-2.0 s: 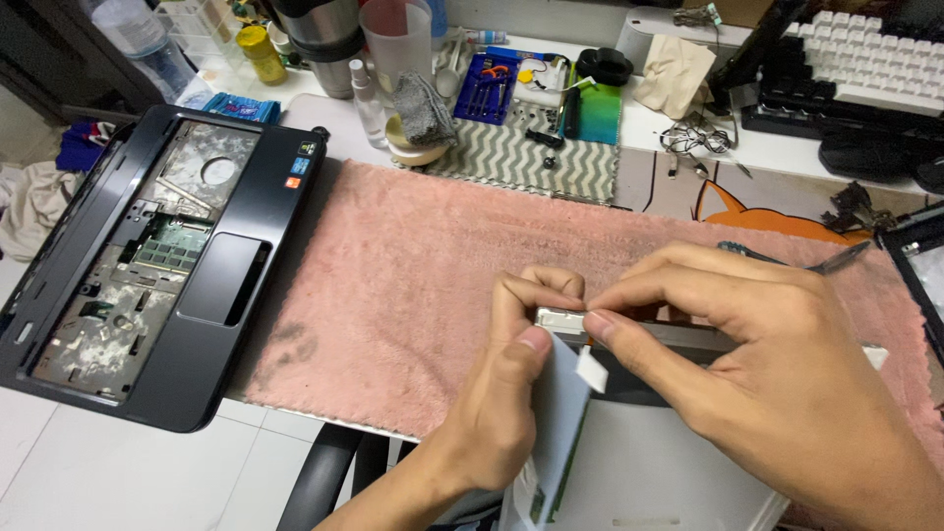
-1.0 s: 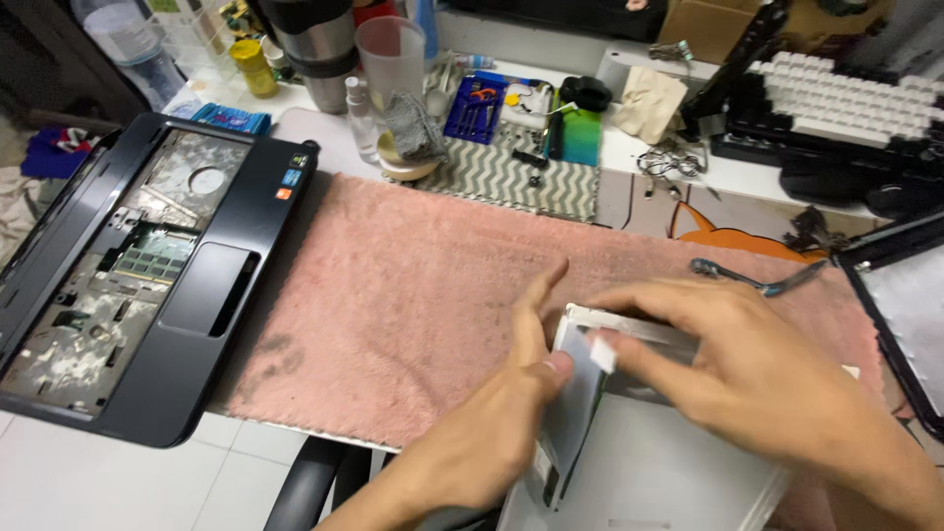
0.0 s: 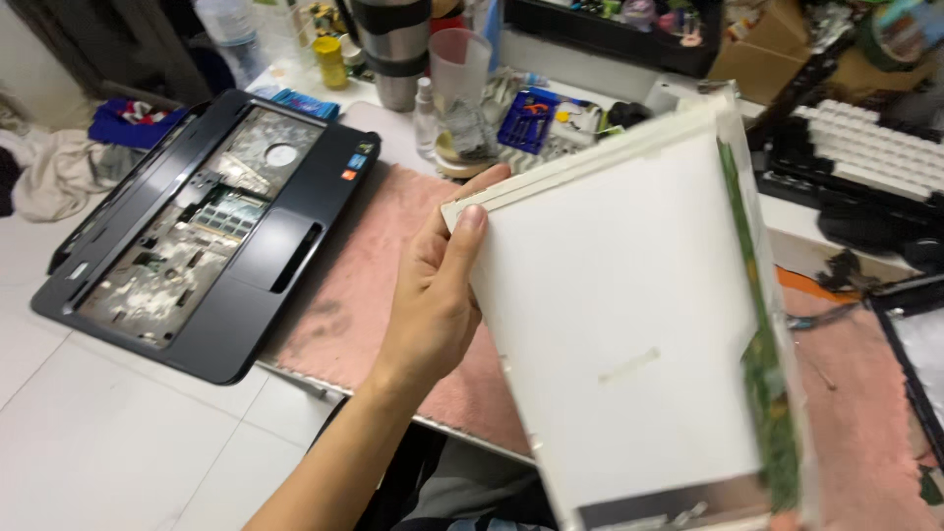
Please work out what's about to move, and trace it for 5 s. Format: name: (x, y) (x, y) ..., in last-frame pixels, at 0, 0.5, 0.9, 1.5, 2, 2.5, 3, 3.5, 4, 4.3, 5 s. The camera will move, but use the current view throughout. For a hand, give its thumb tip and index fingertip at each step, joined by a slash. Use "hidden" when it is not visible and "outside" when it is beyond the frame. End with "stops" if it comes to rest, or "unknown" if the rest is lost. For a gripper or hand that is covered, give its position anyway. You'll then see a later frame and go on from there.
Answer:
white laptop LCD panel: (627, 339) (635, 443) (665, 466) (632, 450) (625, 441) (634, 444) (633, 442) (629, 453) (626, 458) (633, 453) (613, 300)
left hand: (475, 217)/(500, 177) (558, 289)/(597, 271) (597, 325)/(614, 324) (606, 341)/(601, 329) (589, 331)/(588, 324) (587, 333)/(586, 326) (600, 343)/(601, 337) (614, 348)/(617, 338) (604, 331)/(590, 357) (628, 366)/(635, 350) (447, 212)/(466, 218)

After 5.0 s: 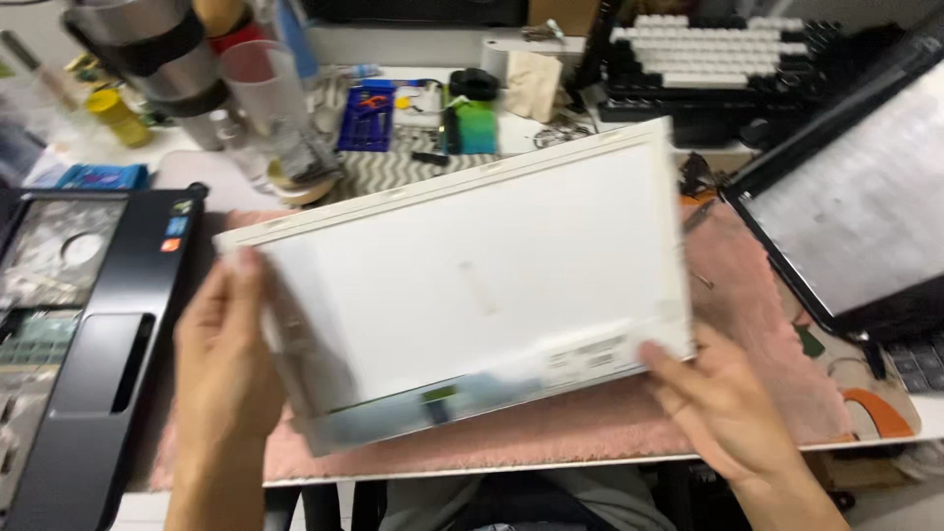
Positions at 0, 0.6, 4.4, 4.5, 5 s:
white laptop LCD panel: (472, 288) (426, 285) (348, 330) (354, 327) (406, 323)
thin silver precision screwdriver: (698, 274) (689, 264) hidden (316, 201) (418, 191)
left hand: (255, 264)/(288, 260) (188, 259)/(225, 249) (305, 298)/(302, 283) (299, 295)/(300, 281) (306, 303)/(301, 291)
right hand: (649, 358)/(635, 312) (685, 279)/(691, 271) unknown

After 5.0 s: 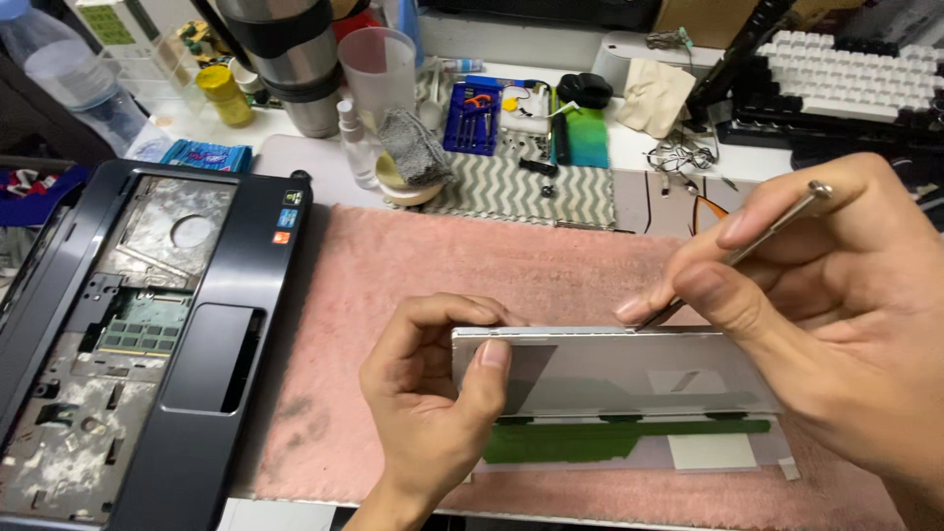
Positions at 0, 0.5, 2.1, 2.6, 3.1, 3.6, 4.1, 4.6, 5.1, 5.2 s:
white laptop LCD panel: (627, 391) (644, 390) (677, 383) (667, 376) (669, 379) (747, 407) (851, 418) (806, 400) stops
thin silver precision screwdriver: (733, 257) (722, 263) (731, 278) (796, 282) (867, 287) outside outside (929, 316) (904, 306) (901, 305)
left hand: (499, 347)/(490, 331) (534, 353)/(511, 340) (629, 342)/(641, 352) (628, 338)/(636, 351) (638, 340)/(646, 354) (645, 355)/(647, 350) (844, 378)/(834, 379) (785, 361)/(789, 362) (786, 357)/(801, 361) (785, 356)/(801, 361)
right hand: (687, 273)/(737, 243) (679, 289)/(727, 253) (690, 310)/(735, 270) unknown

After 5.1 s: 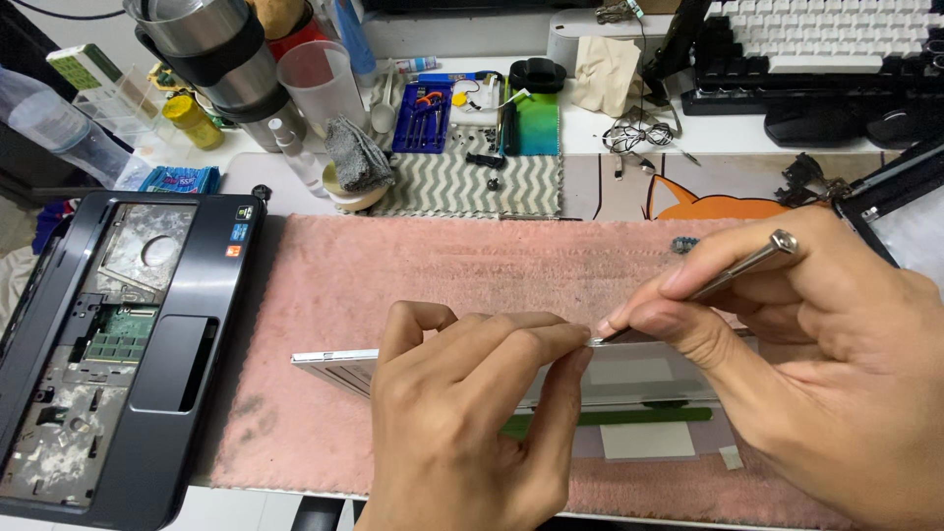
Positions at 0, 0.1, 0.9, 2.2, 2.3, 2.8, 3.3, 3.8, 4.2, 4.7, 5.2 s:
white laptop LCD panel: (590, 386) (589, 386) (593, 390) (516, 366) (516, 366) (519, 368) (563, 371) (656, 365) (672, 358) (659, 365) (649, 356)
thin silver precision screwdriver: (696, 291) (695, 289) (679, 289) (867, 281) (864, 281) (867, 280) outside outside outside outside outside
left hand: (577, 348)/(586, 352) (577, 347)/(587, 352) (577, 347)/(593, 348) (712, 321)/(721, 327) (712, 322)/(723, 327) (717, 321)/(730, 328) (794, 333)/(787, 305) (875, 309)/(882, 314) (881, 305)/(891, 318) (875, 311)/(892, 316) (928, 313)/(927, 286)
right hand: (638, 315)/(673, 296) (638, 315)/(672, 296) (634, 321)/(645, 311) (798, 290)/(841, 283) (797, 289)/(840, 281) (790, 289)/(828, 284) outside outside outside outside outside

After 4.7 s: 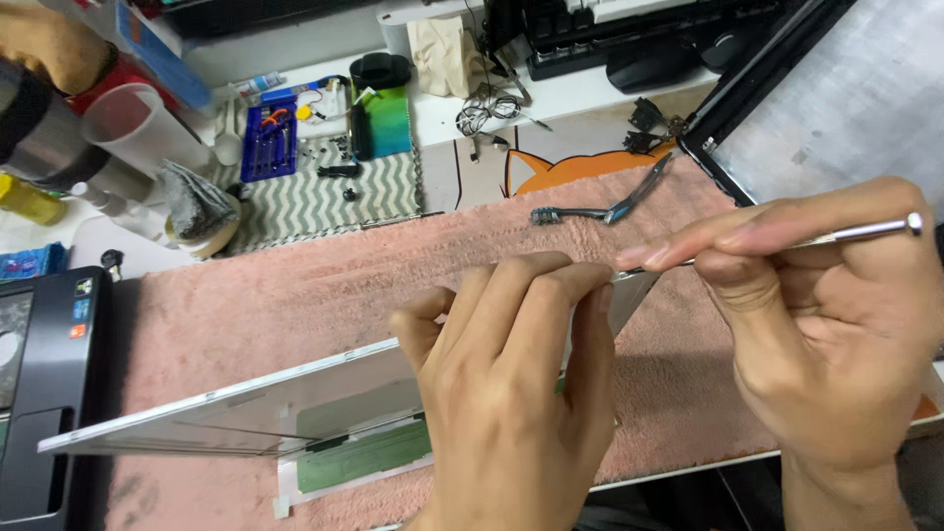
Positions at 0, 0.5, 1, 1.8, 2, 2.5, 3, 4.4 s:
white laptop LCD panel: (383, 398) (396, 383) (417, 374) (438, 372) (442, 371) (457, 362) (399, 387) (382, 387)
thin silver precision screwdriver: (767, 248) (838, 228) (794, 244) (762, 242) (758, 245) (752, 241) (716, 283) (694, 294)
left hand: (590, 288)/(607, 289) (645, 276)/(650, 246) (615, 273)/(655, 264) (630, 272)/(665, 262) (630, 277)/(664, 268) (647, 265)/(664, 263) (616, 308)/(615, 268) (601, 317)/(592, 304)
right hand: (713, 247)/(753, 246) (810, 226)/(835, 220) (741, 247)/(818, 238) (718, 247)/(761, 243) (717, 251)/(759, 248) (718, 252)/(756, 249) (698, 293)/(713, 286) (676, 299)/(691, 295)

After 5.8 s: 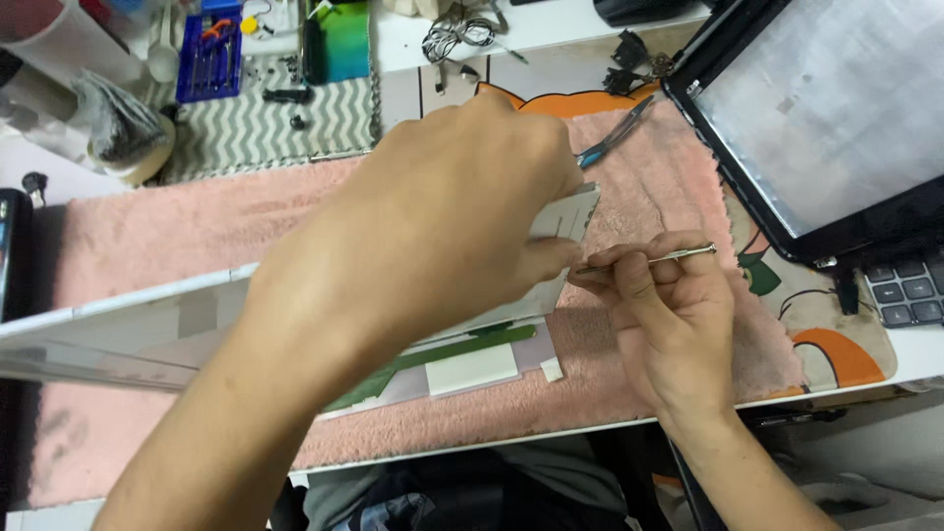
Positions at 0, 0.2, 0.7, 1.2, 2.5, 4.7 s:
white laptop LCD panel: (221, 327) (225, 319) (228, 324) (244, 325) (245, 312) (251, 307)
thin silver precision screwdriver: (649, 261) (644, 268) (635, 266) (651, 269) (627, 278) (602, 305)
left hand: (548, 255)/(502, 231) (525, 247)/(475, 224) (528, 246)/(492, 236) (499, 245)/(506, 226) (531, 238)/(550, 194) (532, 239)/(556, 186)
right hand: (632, 268)/(644, 261) (627, 274)/(644, 267) (625, 270)/(637, 267) (621, 270)/(645, 272) (609, 282)/(623, 281) (595, 307)/(581, 304)

